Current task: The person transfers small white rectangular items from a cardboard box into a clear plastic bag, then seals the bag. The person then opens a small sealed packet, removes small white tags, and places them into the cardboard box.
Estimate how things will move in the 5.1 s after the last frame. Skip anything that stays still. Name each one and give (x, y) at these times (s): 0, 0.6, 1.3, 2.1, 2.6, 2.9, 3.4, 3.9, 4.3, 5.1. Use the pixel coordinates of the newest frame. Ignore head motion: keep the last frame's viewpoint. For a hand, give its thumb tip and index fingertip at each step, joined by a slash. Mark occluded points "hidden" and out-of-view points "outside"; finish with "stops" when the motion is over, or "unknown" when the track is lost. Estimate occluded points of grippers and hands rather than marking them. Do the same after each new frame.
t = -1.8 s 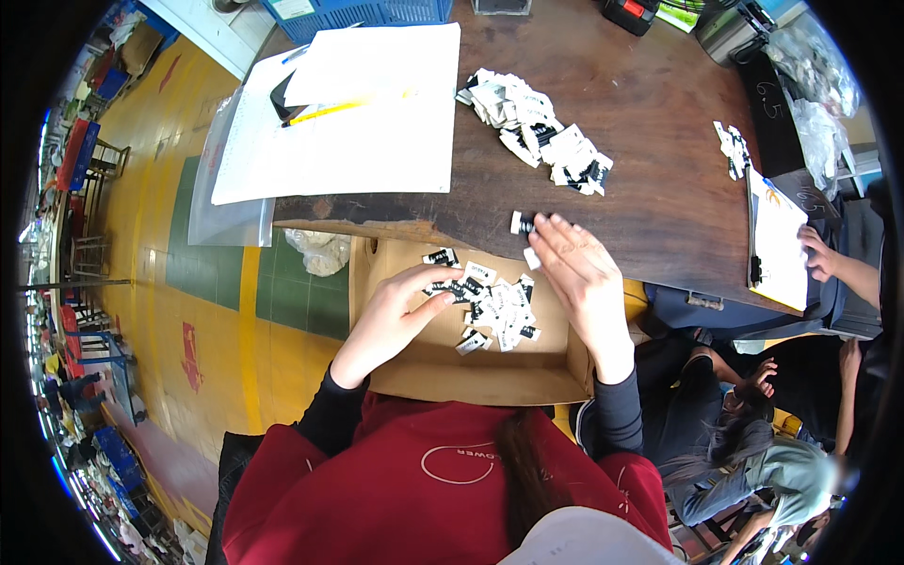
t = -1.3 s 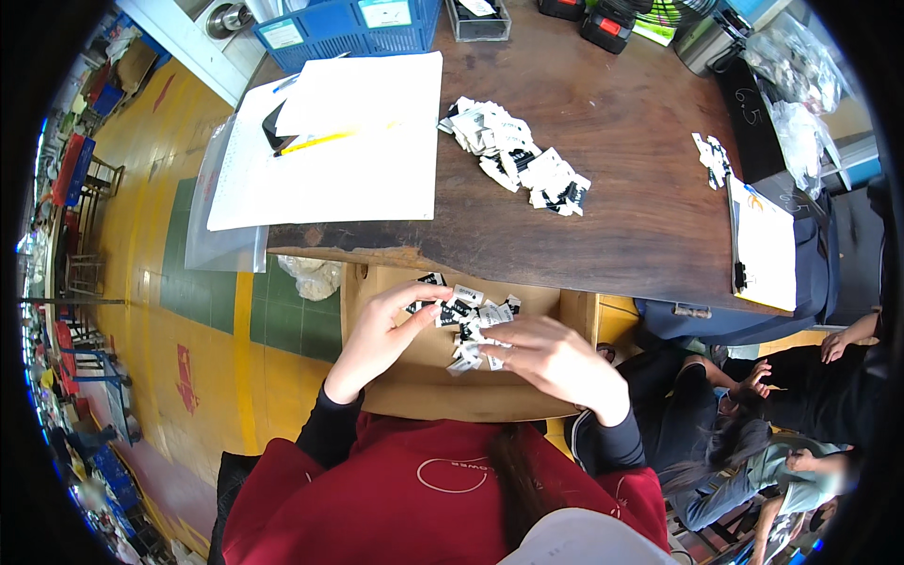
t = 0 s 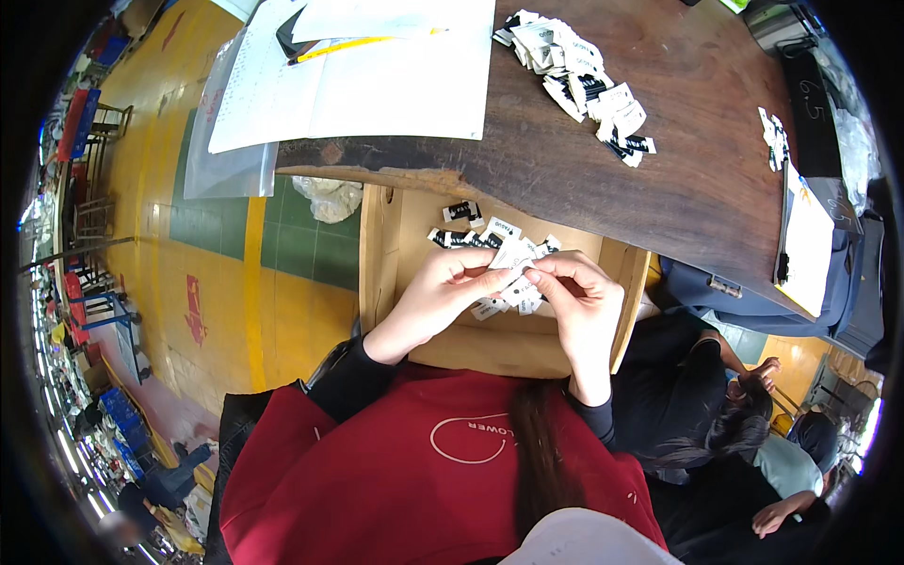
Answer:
small white tag: (514, 263) (516, 256) (493, 272) hidden hidden hidden hidden hidden hidden hidden
small bunch of white tags: hidden hidden hidden (587, 200) (533, 239) (520, 240) (486, 229) (470, 238) (474, 265) hidden
black tag with white ends: hidden hidden hidden (530, 124) (530, 124) (530, 124) (530, 124) (530, 124) (530, 124) (621, 176)
left hand: (509, 276)/(520, 266) (508, 283)/(516, 274) (487, 294)/(481, 271) (529, 247)/(545, 220) (527, 252)/(535, 243) (512, 264)/(520, 245) (485, 242)/(495, 232) (467, 232)/(486, 231) (478, 272)/(486, 256) (493, 273)/(501, 236)
right hand: (529, 276)/(534, 269) (516, 267)/(524, 259) (604, 249)/(612, 220) (594, 221)/(593, 218) (540, 258)/(558, 241) (529, 254)/(535, 254) (530, 262)/(530, 252) (541, 264)/(540, 263) (564, 245)/(562, 217) (624, 183)/(621, 156)

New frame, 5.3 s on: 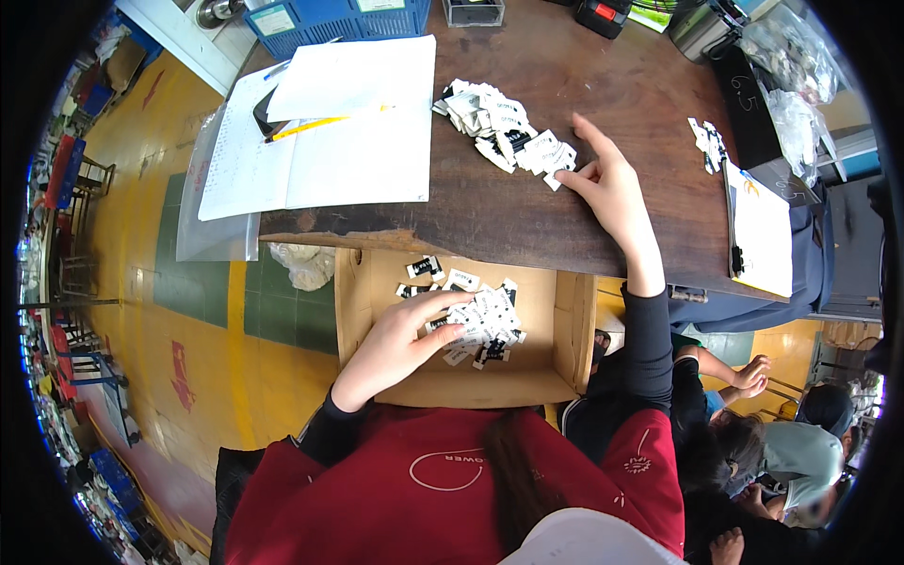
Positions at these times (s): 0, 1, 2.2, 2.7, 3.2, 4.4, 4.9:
small bunch of white tags: (554, 160) (469, 294) (462, 304) (465, 314) hidden hidden hidden
handful of white printed tags: hidden hidden hidden (537, 158) (547, 154) (471, 304) (443, 297)
left hand: (464, 329)/(468, 297) (477, 301)/(492, 295) (468, 317)/(478, 308) (474, 343)/(473, 271) (548, 155)/(542, 139) (469, 306)/(480, 288) (461, 302)/(472, 299)
right hand: (562, 171)/(568, 125) (482, 315)/(498, 294) (494, 319)/(494, 311) (474, 328)/(475, 315) (495, 341)/(498, 306) (483, 310)/(482, 304) (506, 303)/(504, 297)

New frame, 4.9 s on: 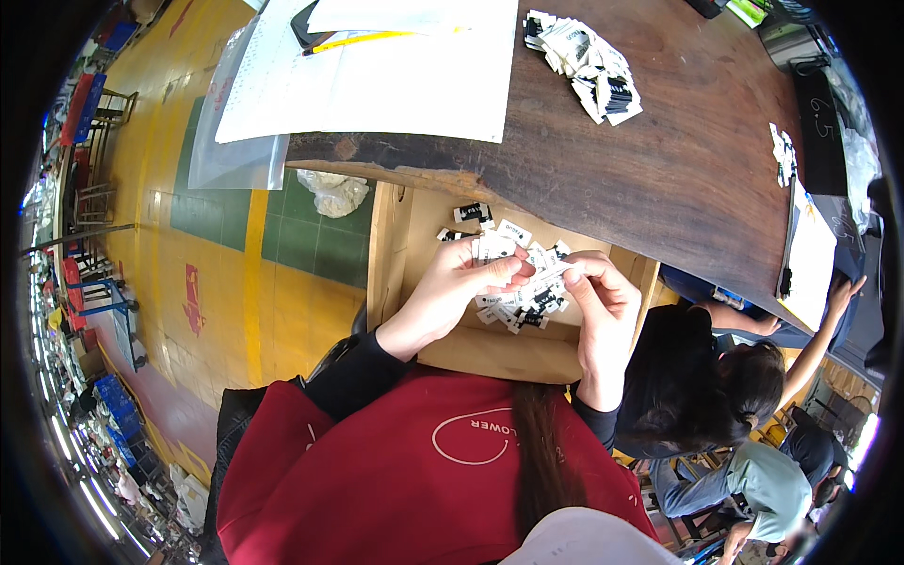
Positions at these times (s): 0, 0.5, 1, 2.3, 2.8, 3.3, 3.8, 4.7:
handful of white printed tags: (494, 253) (501, 262) (489, 257) (514, 273) (488, 262) (514, 281) (517, 269) (506, 274)
left hand: (515, 263)/(526, 260) (510, 279)/(526, 263) (511, 270)/(519, 260) (527, 297)/(534, 272) (507, 287)/(510, 261) (528, 304)/(535, 287) (511, 272)/(524, 263) (521, 296)/(527, 284)
right hand: (565, 274)/(564, 266) (552, 279)/(567, 249) (557, 285)/(562, 273) (560, 277)/(559, 265) (623, 275)/(622, 265) (548, 278)/(550, 270) (569, 286)/(571, 278) (566, 275)/(572, 257)

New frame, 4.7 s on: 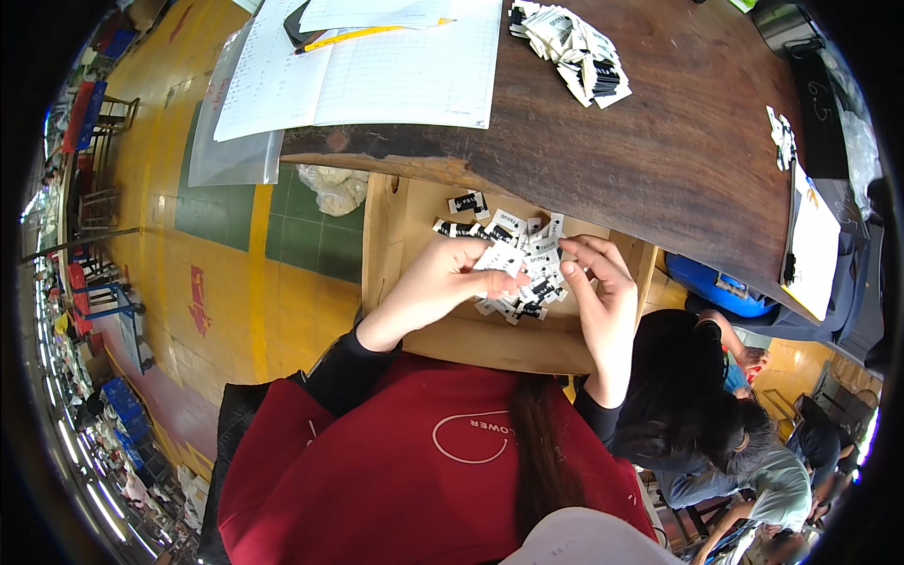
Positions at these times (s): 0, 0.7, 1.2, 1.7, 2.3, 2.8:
handful of white printed tags: (500, 261) (523, 276) (515, 277) hidden hidden hidden
handful of white printed tags: hidden hidden hidden hidden (600, 74) (567, 130)
left hand: (515, 283)/(522, 271) (518, 281)/(535, 280) (519, 280)/(528, 276) (605, 136)/(591, 119) (599, 89)/(606, 70) (564, 130)/(573, 114)
right hand: (561, 261)/(567, 243) (558, 280)/(559, 271) (532, 277)/(540, 264) (557, 290)/(567, 254) (564, 295)/(569, 268) (591, 266)/(592, 249)

